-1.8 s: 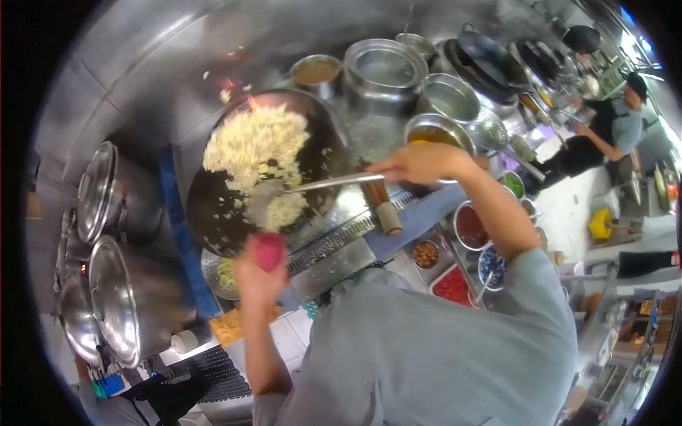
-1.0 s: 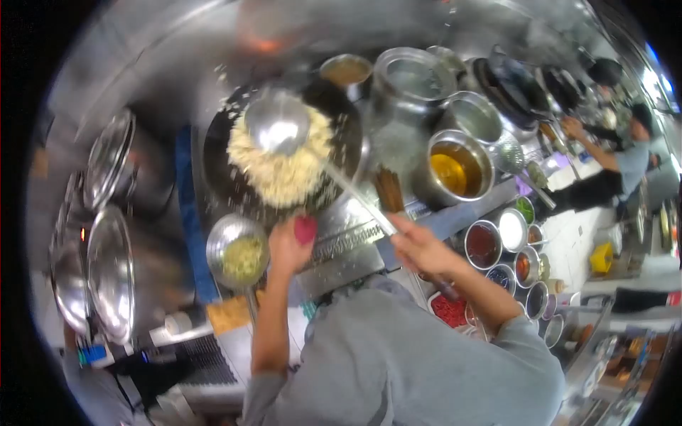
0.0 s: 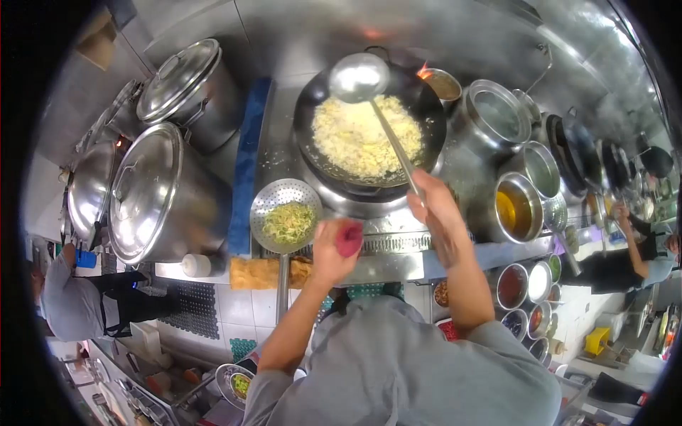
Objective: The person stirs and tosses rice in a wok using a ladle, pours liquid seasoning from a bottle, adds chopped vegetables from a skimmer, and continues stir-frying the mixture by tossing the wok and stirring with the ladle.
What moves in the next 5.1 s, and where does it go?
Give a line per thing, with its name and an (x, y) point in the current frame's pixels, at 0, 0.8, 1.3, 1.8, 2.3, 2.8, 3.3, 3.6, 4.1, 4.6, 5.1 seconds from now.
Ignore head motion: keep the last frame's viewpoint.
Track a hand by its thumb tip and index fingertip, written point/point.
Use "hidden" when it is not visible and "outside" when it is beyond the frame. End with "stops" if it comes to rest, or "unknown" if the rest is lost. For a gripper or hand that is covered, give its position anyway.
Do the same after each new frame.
black wok: (370, 124) (380, 148) (381, 156) (375, 139) (372, 123) (379, 141) (374, 142) (375, 144) (370, 129) (371, 122) (371, 122)
long metal ladle with wooden grip: (399, 152) (442, 196) (459, 194) (447, 192) (402, 171) (447, 194) (449, 181) (460, 186) (487, 160) (428, 168) (402, 168)
red cloth: (348, 237) (379, 238) (374, 251) (376, 215) (383, 193) (390, 223) (383, 232) (380, 216) (386, 192) (375, 264) (369, 272)
egg fried rice: (368, 136) (395, 141) (410, 125) (395, 132) (379, 133) (399, 153) (405, 130) (408, 157) (385, 137) (388, 133) (390, 129)
left hand: (359, 240)/(354, 225) (386, 249)/(380, 236) (385, 251)/(381, 232) (383, 224)/(380, 206) (386, 200)/(380, 185) (394, 230)/(389, 215) (391, 240)/(385, 223) (388, 225)/(380, 208) (387, 203)/(383, 187) (385, 266)/(369, 257) (409, 311)/(399, 300)
right hand: (408, 177)/(400, 175) (469, 225)/(462, 206) (476, 210)/(467, 193) (470, 240)/(473, 218) (431, 206)/(430, 186) (478, 220)/(468, 204) (470, 209)/(463, 193) (479, 208)/(470, 189) (513, 211)/(494, 194) (446, 183)/(433, 181) (417, 191)/(411, 180)

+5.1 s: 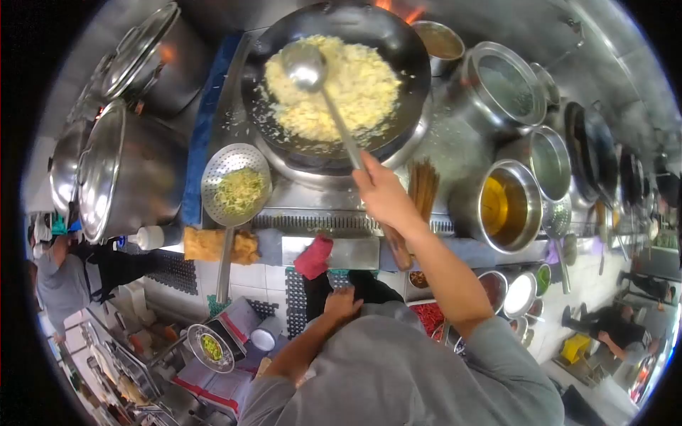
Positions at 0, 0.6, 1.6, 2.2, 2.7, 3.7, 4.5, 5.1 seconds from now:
long metal ladle with wooden grip: (347, 141) (384, 118) (370, 136) (355, 147) (428, 186) (466, 207) (438, 204) (410, 192)
plastic squeeze bottle: (155, 237) (155, 237) (155, 237) (143, 228) (203, 41) (299, 35) (235, 65) (231, 16)
left hand: (362, 301)/(353, 286) (390, 284)/(389, 275) (166, 236)/(148, 248) (159, 223)/(139, 220) (202, 55)/(209, 41) (264, 58)/(269, 21) (229, 66)/(241, 49) (238, 49)/(236, 21)
right hand: (362, 174)/(361, 157) (398, 149)/(397, 140) (379, 179)/(388, 159) (356, 215)/(371, 198) (407, 264)/(429, 242) (459, 283)/(469, 263) (435, 280)/(445, 260) (406, 273)/(416, 257)

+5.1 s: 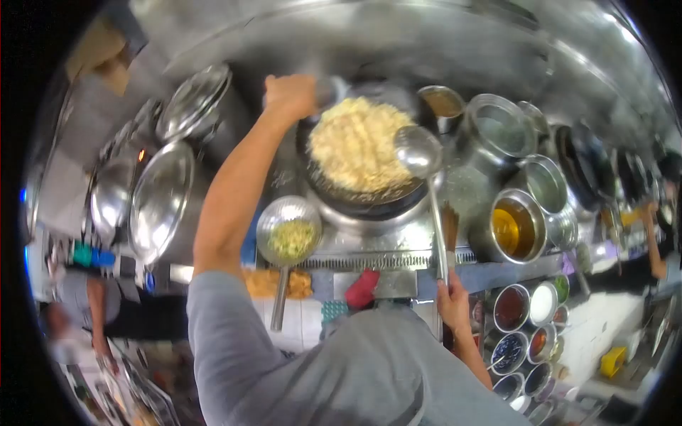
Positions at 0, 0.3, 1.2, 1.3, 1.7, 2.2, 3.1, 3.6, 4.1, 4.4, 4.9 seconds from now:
black wok: (363, 144) (363, 144) (363, 144) (363, 144) (363, 144) (363, 144) (363, 144) (363, 144) (366, 142) (371, 140) (364, 159)
long metal ladle with wooden grip: (437, 222) (419, 227) (428, 206) (431, 208) (439, 211) (451, 200) (435, 171) (414, 155) (403, 136) (397, 164) (422, 204)
red cloth: (361, 289) (361, 289) (361, 289) (361, 289) (361, 289) (361, 289) (364, 285) (345, 286) (355, 214) (355, 212) (347, 244)
plastic squeeze bottle: (311, 94) (277, 211) (213, 273) stops
perforated metal skimmer: (289, 234) (289, 234) (282, 234) (268, 224) (330, 131) (351, 135) (288, 232) stops
chopped green vegetables: (292, 239) (292, 239) (286, 237) (272, 228) (327, 138) (366, 146) (366, 146) (353, 148) (352, 156) hidden hidden
egg fried rice: (360, 145) (360, 145) (360, 145) (360, 145) (360, 145) (360, 145) (360, 145) (360, 148) (363, 148) (363, 159) (362, 158)
left hand: (315, 119)/(309, 97) (292, 223)/(268, 205) (281, 303)/(286, 297) (279, 305)/(280, 294) (317, 214)/(304, 179) (287, 215)/(294, 177) (347, 292)/(331, 271) (345, 283)/(349, 286) (338, 196)/(353, 206) (353, 200)/(355, 199) (352, 241)/(354, 240)
right hand: (442, 283)/(448, 271) (420, 266)/(422, 265) (427, 256)/(429, 256) (431, 258)/(435, 254) (445, 262)/(451, 249) (464, 237)/(467, 214) (439, 208)/(448, 195) (418, 185)/(426, 173) (403, 163)/(410, 151) (422, 200)/(420, 178) (452, 235)/(445, 216)

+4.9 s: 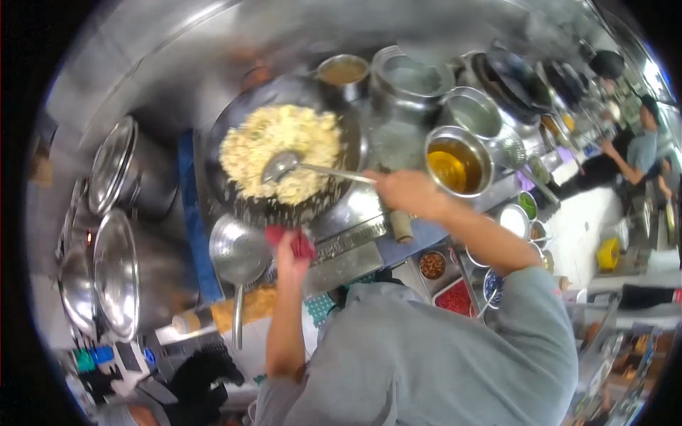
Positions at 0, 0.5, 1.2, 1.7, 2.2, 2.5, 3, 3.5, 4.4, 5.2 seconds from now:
black wok: (282, 152) (291, 170) (288, 149) (281, 139) (279, 158) (282, 156) (288, 162) (289, 162) (270, 141) (290, 179)
long metal ladle with wooden grip: (346, 175) (359, 180) (355, 170) (347, 171) (368, 191) (354, 179) (351, 171) (358, 184) (306, 174) (367, 180)
red cloth: (294, 242) (304, 272) (287, 240) (277, 216) (305, 213) (312, 231) (310, 244) (306, 252) (302, 209) (289, 241)
egg fried rice: (280, 152) (279, 148) (281, 156) (283, 155) (284, 162) (285, 160) (272, 137) (277, 144) (282, 150) (279, 156)
left hand: (296, 237)/(298, 235) (299, 253)/(300, 251) (289, 234)/(290, 233) (275, 205)/(280, 208) (308, 222)/(294, 205) (322, 236)/(309, 226) (319, 252)/(310, 236) (316, 245)/(307, 229) (300, 214)/(288, 202) (314, 250)/(301, 235)
right hand: (388, 194)/(374, 177) (385, 193)/(372, 177) (383, 188)/(373, 173) (382, 193)/(373, 172) (406, 198)/(389, 184) (394, 194)/(379, 180) (384, 188)/(373, 178) (400, 211)/(389, 189) (345, 192)/(332, 175) (397, 181)/(383, 176)

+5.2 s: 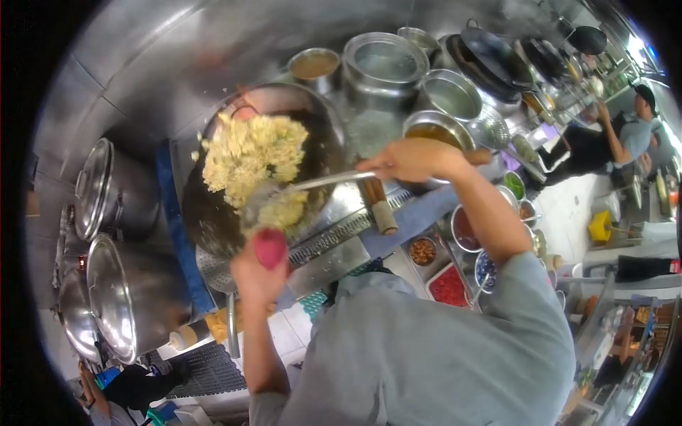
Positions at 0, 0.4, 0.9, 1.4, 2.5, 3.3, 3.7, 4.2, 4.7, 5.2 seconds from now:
black wok: (259, 186) (267, 167) (239, 141) (214, 146) (214, 146) (230, 157) (239, 170) (249, 194) (242, 198) (243, 168)
long metal ladle with wooden grip: (341, 177) (340, 163) (312, 144) (226, 120) (215, 95) (234, 110) (266, 143) (288, 164) (295, 198) (288, 185)
red cloth: (270, 247) (264, 232) (280, 204) (286, 301) (292, 356) (267, 232) (285, 257) (290, 288) (264, 263) (270, 246)
egg fried rice: (254, 160) (262, 153) (244, 150) (215, 152) (207, 155) (227, 163) (239, 161) (238, 153) (250, 188) (249, 173)
left hand: (294, 254)/(280, 240) (290, 240)/(276, 229) (287, 209)/(274, 197) (295, 297)/(290, 293) (302, 352)/(300, 352) (261, 220)/(266, 219) (280, 248)/(283, 249) (286, 268)/(287, 265) (264, 254)/(267, 254) (269, 242)/(271, 241)
right hand: (372, 175)/(357, 171) (367, 164)/(349, 160) (330, 150)/(323, 138) (212, 67)/(224, 82) (192, 60)/(204, 72) (227, 20)/(242, 38) (252, 97)/(272, 120) (275, 103)/(304, 133) (287, 152)/(318, 182) (284, 155)/(301, 177)

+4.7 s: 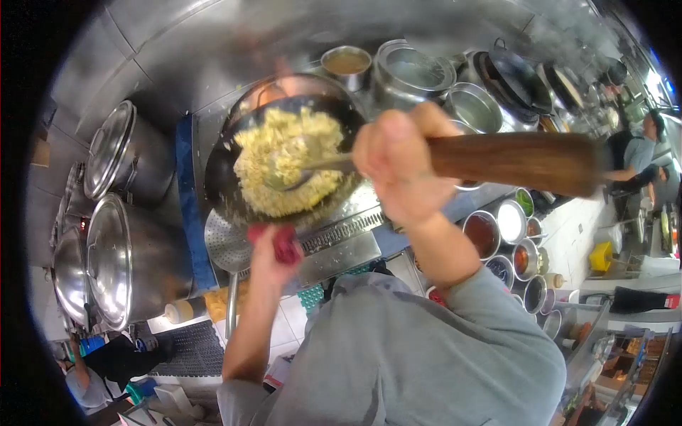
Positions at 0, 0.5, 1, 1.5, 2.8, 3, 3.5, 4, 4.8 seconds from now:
black wok: (286, 164) (285, 139) (264, 121) (249, 115) (279, 142) (287, 169) (284, 147) (284, 161) (292, 165)
long metal ladle with wooden grip: (352, 163) (332, 158) (331, 27) (290, 85) (317, 129) (346, 124) (325, 150) (342, 143) (354, 141)
red cloth: (280, 242) (287, 228) (273, 203) (291, 286) (315, 230) (299, 246) (308, 221) (321, 252) (319, 260)
egg fried rice: (288, 160) (284, 149) (262, 142) (250, 128) (278, 148) (282, 151) (279, 157) (277, 139) (280, 134)
left hand: (283, 233)/(285, 234) (287, 223)/(288, 223) (272, 190)/(279, 197) (303, 282)/(297, 275) (321, 241)/(310, 231) (316, 251)/(303, 234) (313, 235)/(298, 220) (328, 251)/(313, 236) (325, 253)/(312, 237)
right hand: (354, 119)/(374, 153) (334, 129)/(346, 153) outside (295, 41)/(305, 56) (311, 91)/(324, 105) (347, 54)/(374, 91) (349, 111)/(366, 140) (344, 114)/(364, 138) (356, 97)/(373, 125)

